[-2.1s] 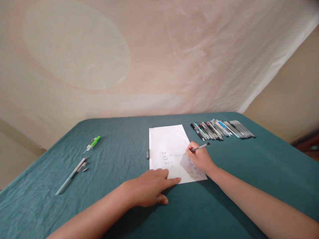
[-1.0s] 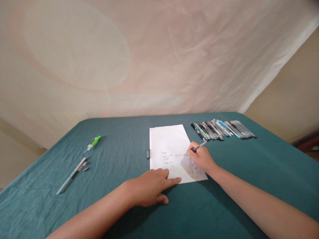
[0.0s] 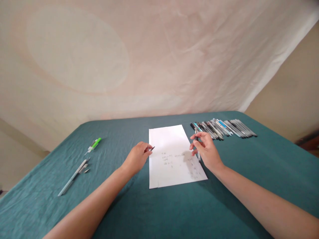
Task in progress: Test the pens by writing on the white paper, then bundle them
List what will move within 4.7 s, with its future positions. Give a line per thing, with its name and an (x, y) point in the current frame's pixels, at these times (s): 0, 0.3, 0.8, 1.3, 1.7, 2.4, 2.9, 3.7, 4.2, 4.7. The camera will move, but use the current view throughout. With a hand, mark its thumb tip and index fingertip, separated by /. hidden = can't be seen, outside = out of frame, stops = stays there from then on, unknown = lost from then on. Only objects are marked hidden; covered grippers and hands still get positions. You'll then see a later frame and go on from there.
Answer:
black pen: (197, 145) (181, 152) (174, 159) (171, 166) (171, 168) (171, 157) (195, 130) (196, 133) stops
black pen cap: (151, 149) (164, 158) (167, 160) (164, 164) hidden hidden hidden hidden hidden hidden
light blue pen barrel: (72, 178) (72, 178) (72, 178) (72, 178) (72, 178) (72, 178) (72, 178) (71, 183) (71, 185) hidden
clear pen cap: (84, 167) (84, 167) (84, 167) (84, 167) (84, 167) (84, 167) (84, 167) hidden hidden (93, 163)
left hand: (151, 152)/(153, 150) (163, 159)/(166, 157) (166, 162)/(169, 159) (165, 166)/(167, 167) (167, 166)/(168, 169) (163, 157)/(165, 154) (160, 160)/(165, 156) (113, 143)/(109, 139) (88, 168)/(83, 170) (90, 168)/(90, 169)
right hand: (195, 141)/(196, 135) (184, 154)/(180, 150) (181, 162)/(175, 158) (180, 171)/(179, 173) (177, 172)/(177, 173) (182, 161)/(179, 158) (202, 139)/(206, 141) (197, 144)/(203, 149) stops

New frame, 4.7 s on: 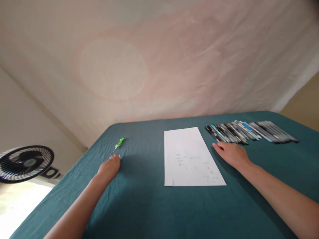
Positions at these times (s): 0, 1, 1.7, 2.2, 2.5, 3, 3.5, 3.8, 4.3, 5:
light blue pen barrel: hidden hidden (178, 168) (177, 168) (177, 168) (186, 166) (179, 153) (175, 146) (176, 146) (179, 149)
black ink refill: hidden hidden (185, 161) (183, 163) (184, 163) (192, 161) (192, 155) (198, 146) (199, 145) (195, 148)
clear pen cap: (119, 157) (174, 152) (181, 153) (175, 145) (175, 153) hidden hidden hidden hidden hidden
left hand: (117, 161)/(117, 162) (168, 158)/(170, 157) (182, 155)/(182, 156) (180, 149)/(182, 147) (181, 156)/(185, 155) (186, 162)/(186, 162) (184, 163)/(183, 162) (172, 148)/(173, 149) (172, 148)/(173, 148) (175, 150)/(176, 150)
right hand: (215, 146)/(221, 153) (214, 145)/(221, 152) (204, 151)/(204, 152) (192, 164)/(189, 162) (194, 162)/(192, 161) (199, 160)/(198, 161) (204, 155)/(202, 157) (210, 147)/(207, 147) (211, 146)/(209, 146) (207, 149)/(205, 149)

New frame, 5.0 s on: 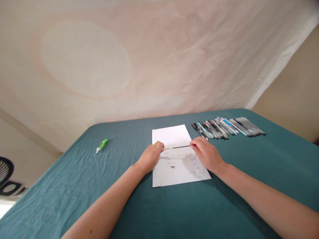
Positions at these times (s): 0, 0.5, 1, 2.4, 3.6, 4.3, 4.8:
light blue pen barrel: (166, 149) (170, 152) (169, 151) (173, 154) (176, 161) stops
black ink refill: (182, 147) (177, 150) (175, 148) (180, 153) hidden hidden hidden
silver pen tip cone: (172, 166) (172, 166) (168, 166) (183, 153) hidden hidden hidden
left hand: (163, 150)/(164, 150) (167, 154)/(169, 152) (165, 152)/(167, 151) (169, 155)/(171, 155) (174, 162)/(172, 165) (175, 160)/(173, 163) (176, 161)/(175, 164)
right hand: (193, 146)/(191, 147) (179, 165)/(175, 161) (174, 168)/(169, 164) (186, 153)/(183, 152) (183, 158)/(182, 158) (184, 159)/(182, 159) (184, 160)/(182, 161)

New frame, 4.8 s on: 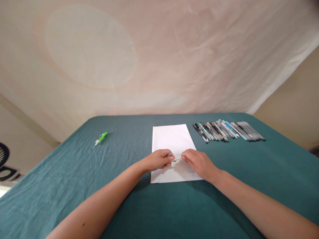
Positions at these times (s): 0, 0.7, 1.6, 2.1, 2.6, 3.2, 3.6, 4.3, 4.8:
light blue pen barrel: (177, 159) (177, 158) (179, 153) (179, 156) (206, 147) (196, 154) stops
left hand: (176, 159)/(174, 162) (176, 159)/(175, 161) (171, 153)/(170, 157) (175, 156)/(173, 156) (157, 140)/(158, 144) (161, 147)/(164, 148) (160, 145)/(164, 144) (160, 144)/(160, 144) (161, 144)/(160, 144)
right hand: (184, 159)/(182, 160) (184, 158)/(182, 159) (189, 154)/(187, 156) (184, 158)/(182, 156) (190, 151)/(190, 152) (185, 157)/(185, 158) stops

